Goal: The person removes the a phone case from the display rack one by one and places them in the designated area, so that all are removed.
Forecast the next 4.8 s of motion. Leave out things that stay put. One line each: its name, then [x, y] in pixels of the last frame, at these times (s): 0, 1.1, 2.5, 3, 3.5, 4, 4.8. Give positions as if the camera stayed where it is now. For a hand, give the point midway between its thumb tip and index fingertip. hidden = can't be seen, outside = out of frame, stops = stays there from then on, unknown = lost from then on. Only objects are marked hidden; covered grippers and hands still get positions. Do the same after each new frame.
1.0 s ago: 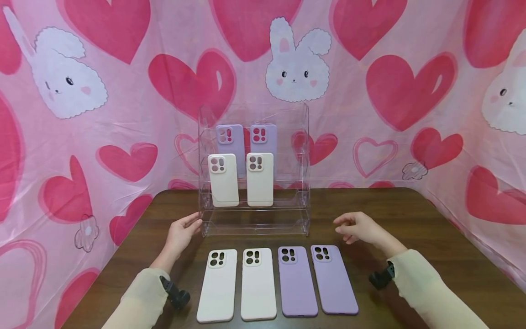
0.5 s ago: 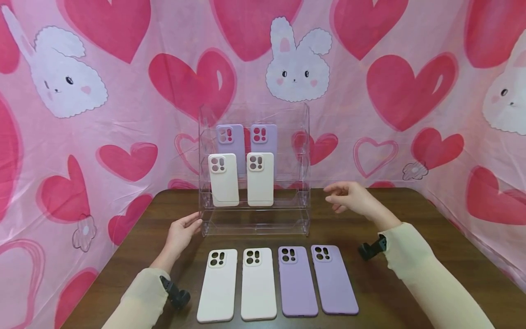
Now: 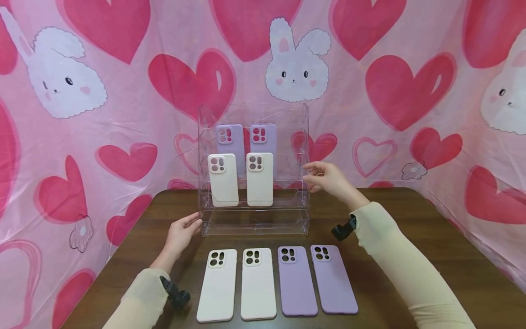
white phone case: [260, 179] [260, 179] [260, 180] [262, 180] [269, 173] [281, 177] [304, 197]
right hand: [303, 174] [273, 158] [270, 161] [271, 162] [282, 156] [295, 159] [320, 178]

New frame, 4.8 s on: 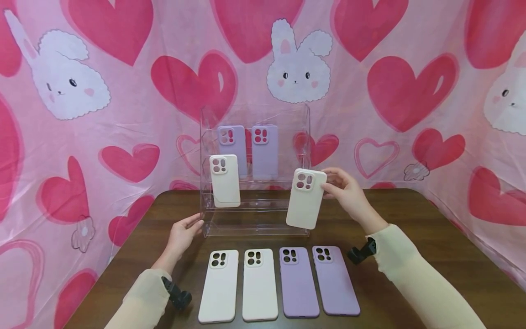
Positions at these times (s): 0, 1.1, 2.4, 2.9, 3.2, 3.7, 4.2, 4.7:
white phone case: [306, 198] [366, 242] [372, 278] stops
right hand: [321, 179] [377, 216] [369, 255] [369, 252] [366, 239] [348, 207] [315, 179] [290, 165]

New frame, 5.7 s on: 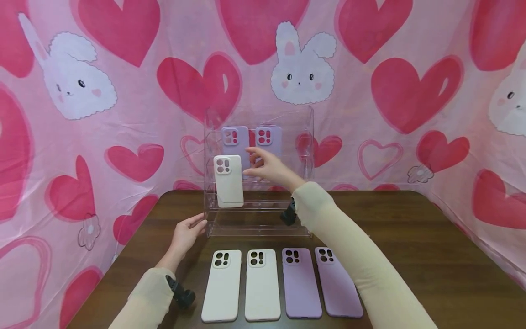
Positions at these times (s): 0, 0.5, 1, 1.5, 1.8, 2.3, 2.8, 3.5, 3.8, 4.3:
white phone case: [228, 181] [228, 181] [228, 181] [227, 184] [228, 184] [232, 179] [245, 184] [288, 194] [308, 196] [338, 207]
right hand: [243, 161] [236, 163] [234, 164] [231, 168] [232, 169] [240, 164] [253, 165] [299, 174] [322, 175] [352, 184]

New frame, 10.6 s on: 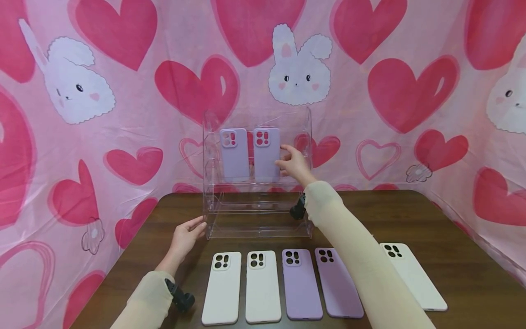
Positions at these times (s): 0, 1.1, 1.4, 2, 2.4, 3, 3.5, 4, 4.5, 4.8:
purple phone case: [267, 154] [273, 147] [279, 143] [309, 141] [329, 145] [347, 173] [350, 196] [355, 213] [356, 220] [356, 222]
right hand: [277, 153] [283, 148] [290, 145] [318, 143] [338, 150] [360, 175] [361, 197] [366, 213] [367, 219] [367, 221]

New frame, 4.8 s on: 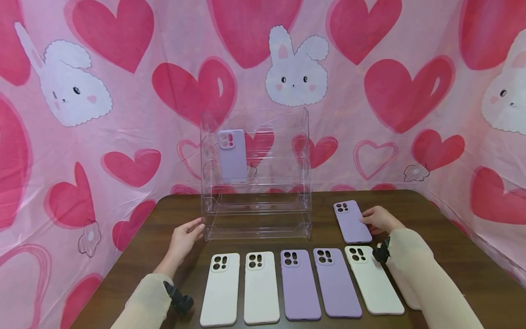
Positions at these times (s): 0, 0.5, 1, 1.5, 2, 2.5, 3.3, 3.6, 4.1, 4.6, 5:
right hand: [365, 221] [364, 225] [366, 221] [364, 195] [347, 164] [326, 144] [278, 140] [266, 143] [250, 155] [244, 159] [244, 160]

